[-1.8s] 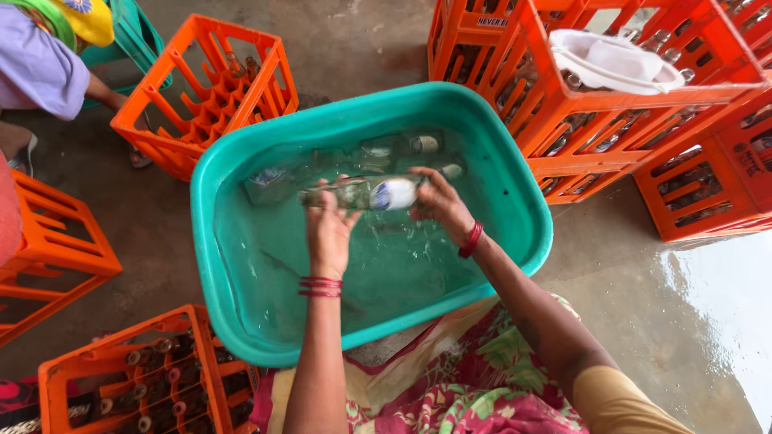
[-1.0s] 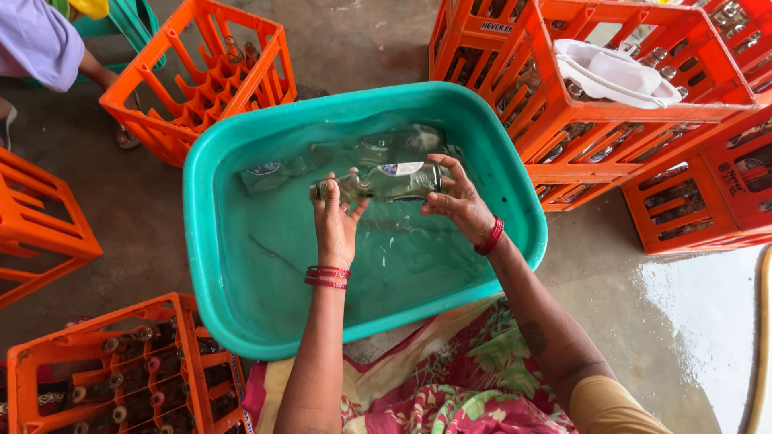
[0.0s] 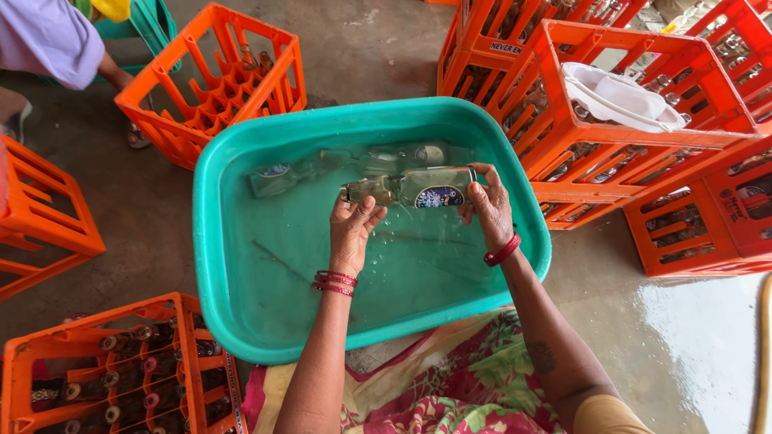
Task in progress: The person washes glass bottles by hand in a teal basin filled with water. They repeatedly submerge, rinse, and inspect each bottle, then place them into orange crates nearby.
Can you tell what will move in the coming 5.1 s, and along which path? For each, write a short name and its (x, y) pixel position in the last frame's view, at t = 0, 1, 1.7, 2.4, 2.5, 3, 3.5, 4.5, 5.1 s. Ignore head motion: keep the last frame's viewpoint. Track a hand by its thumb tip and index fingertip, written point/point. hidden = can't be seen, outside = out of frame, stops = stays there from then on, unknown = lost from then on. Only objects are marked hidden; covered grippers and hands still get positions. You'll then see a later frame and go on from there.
clear glass soda bottle with blue and white label: (408, 189) (419, 185) (418, 186) (412, 186) (413, 185) (418, 185) (427, 184) (393, 191) (406, 187)
left hand: (371, 199)/(365, 187) (377, 202)/(372, 183) (384, 204)/(374, 180) (367, 198)/(364, 177) (367, 199)/(368, 180) (369, 200)/(374, 190) (377, 202)/(382, 193) (357, 192)/(346, 174) (357, 194)/(363, 180)
right hand: (472, 183)/(466, 172) (473, 194)/(483, 161) (472, 194)/(466, 167) (464, 192)/(458, 166) (464, 192)/(461, 164) (470, 190)/(469, 160) (483, 189)/(482, 158) (445, 201)/(435, 179) (461, 180)/(452, 174)

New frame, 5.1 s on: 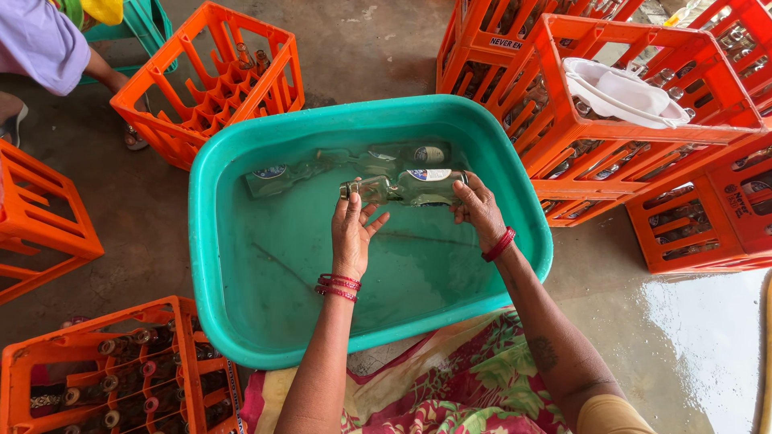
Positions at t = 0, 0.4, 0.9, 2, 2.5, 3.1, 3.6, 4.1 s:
clear glass soda bottle with blue and white label: (403, 188) (406, 188) (409, 187) (413, 186) (416, 185) (418, 185) stops
left hand: (354, 196)/(360, 180) (356, 196)/(363, 181) (357, 197)/(365, 182) (360, 197)/(370, 187) (361, 198)/(372, 187) (362, 199)/(375, 187) (362, 199)/(377, 188) (363, 201)/(381, 191)
right hand: (459, 181)/(450, 174) (465, 180)/(455, 173) (465, 180)/(460, 171) (470, 178)/(465, 169) (473, 178)/(469, 167) (471, 179)/(473, 164) (467, 187)/(475, 164) (457, 197)/(474, 166)

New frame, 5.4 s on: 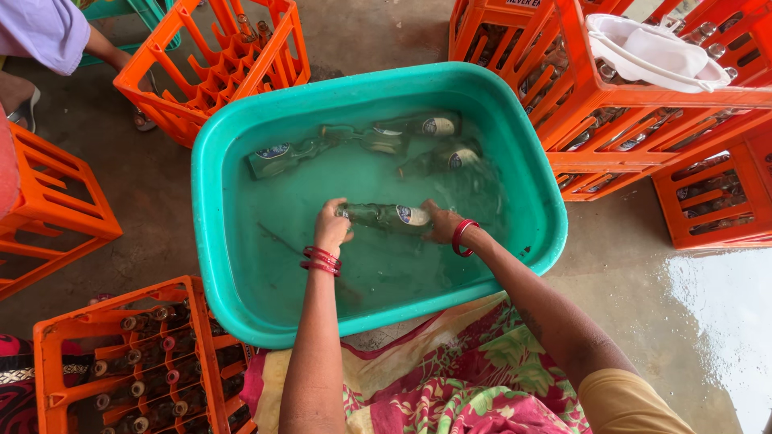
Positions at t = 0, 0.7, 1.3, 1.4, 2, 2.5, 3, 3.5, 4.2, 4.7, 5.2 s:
clear glass soda bottle with blue and white label: (385, 217) (384, 220) (386, 218) (387, 218) (388, 218) (385, 220) (385, 220) (385, 220) (381, 217) (370, 180) (377, 173)
left hand: (346, 222)/(346, 200) (345, 215)/(344, 199) (337, 220)/(334, 194) (337, 220)/(333, 193) (337, 218)/(332, 193) (339, 218)/(333, 195) (338, 218)/(333, 196) (337, 218)/(335, 199) (342, 218)/(339, 216) (335, 178)/(321, 162) (335, 175)/(322, 159)
right hand: (425, 239)/(424, 208) (421, 234)/(418, 212) (422, 238)/(415, 208) (422, 236)/(415, 207) (422, 237)/(419, 207) (425, 239)/(416, 210) (424, 239)/(417, 209) (425, 240)/(418, 210) (417, 228)/(419, 196) (418, 203)/(424, 158) (428, 187)/(429, 154)

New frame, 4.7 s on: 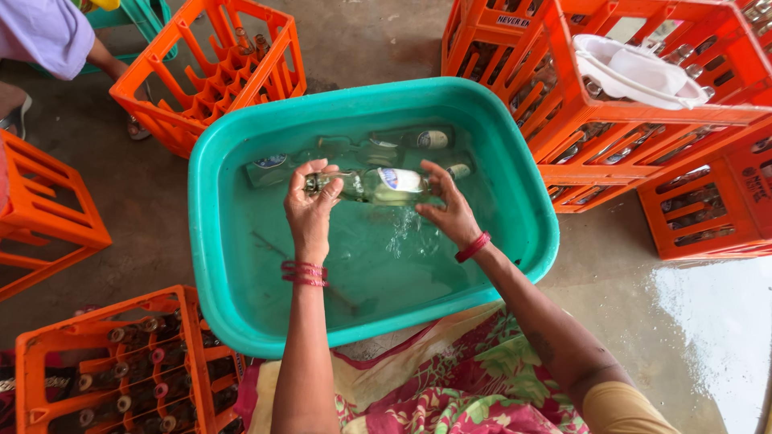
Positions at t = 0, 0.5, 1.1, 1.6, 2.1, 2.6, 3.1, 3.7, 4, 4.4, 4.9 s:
clear glass soda bottle with blue and white label: (372, 186) (379, 178) (380, 188) (381, 185) (392, 181) (408, 174) (418, 172) (397, 180) (403, 180) (407, 178) (409, 177)
left hand: (337, 182)/(323, 166) (337, 180)/(324, 164) (338, 174)/(329, 160) (329, 173)/(332, 159) (340, 175)/(341, 161) (340, 187)/(334, 155) (372, 185)/(364, 150) (345, 177)/(345, 172) (349, 178)/(351, 175) (352, 181)/(342, 166) (354, 181)/(344, 167)
right hand: (417, 209)/(424, 165) (428, 193)/(430, 161) (433, 179)/(417, 181) (438, 187)/(429, 180) (444, 191)/(445, 157) (464, 175)/(467, 141) (486, 156)/(460, 156) (449, 182)/(443, 163) (454, 170)/(449, 160) (461, 168)/(457, 155) (464, 168)/(460, 153)

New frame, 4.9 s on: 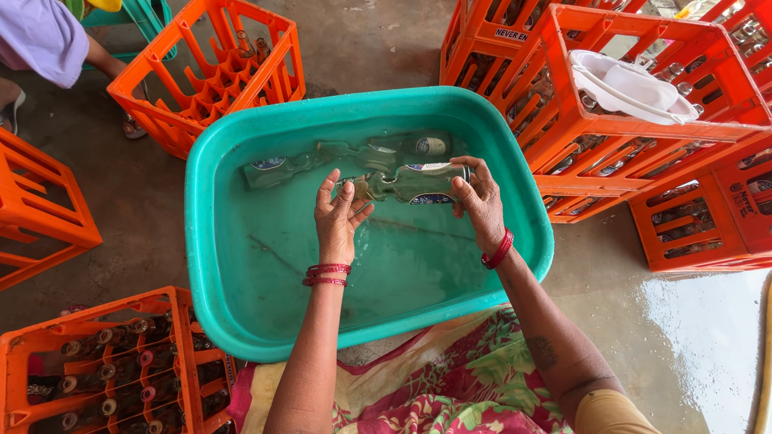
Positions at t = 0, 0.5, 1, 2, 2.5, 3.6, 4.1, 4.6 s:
left hand: (348, 186)/(338, 173) (350, 186)/(339, 169) (350, 188)/(331, 165) (348, 189)/(325, 160) (350, 191)/(326, 160) (343, 187)/(322, 162) (348, 188)/(322, 161) (350, 187)/(326, 154)
right hand: (457, 176)/(453, 162) (458, 181)/(458, 160) (461, 194)/(467, 158) (445, 214)/(460, 171) (447, 216)/(459, 172) (449, 187)/(452, 159) (456, 189)/(465, 156) (463, 191)/(469, 157)

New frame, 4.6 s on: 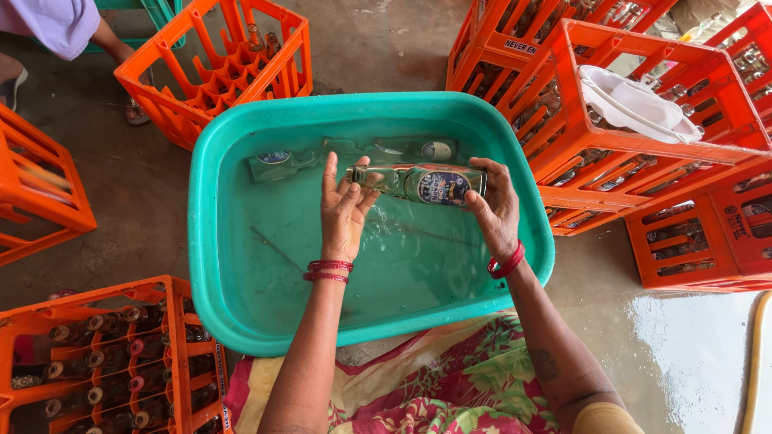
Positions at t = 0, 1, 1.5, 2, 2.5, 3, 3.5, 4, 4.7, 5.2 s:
clear glass soda bottle with blue and white label: (417, 183) (396, 185) (406, 180) (409, 181) (415, 180) (412, 186) (407, 183) (406, 185) (409, 188) (402, 191)
left hand: (356, 185)/(332, 151) (348, 182)/(340, 172) (352, 185)/(340, 167) (356, 186)/(342, 168) (359, 181)/(356, 161) (365, 190)/(353, 162) (375, 183)/(358, 149) (360, 177)/(351, 149) (358, 186)/(341, 158) (359, 183)/(349, 163)
right hand: (469, 193)/(476, 160) (453, 193)/(443, 171) (458, 183)/(458, 162) (463, 184)/(466, 160) (475, 178)/(472, 157) (469, 215)/(464, 170) (452, 207)/(447, 173) (453, 201)/(452, 166) (458, 214)/(458, 175) (456, 217)/(449, 184)

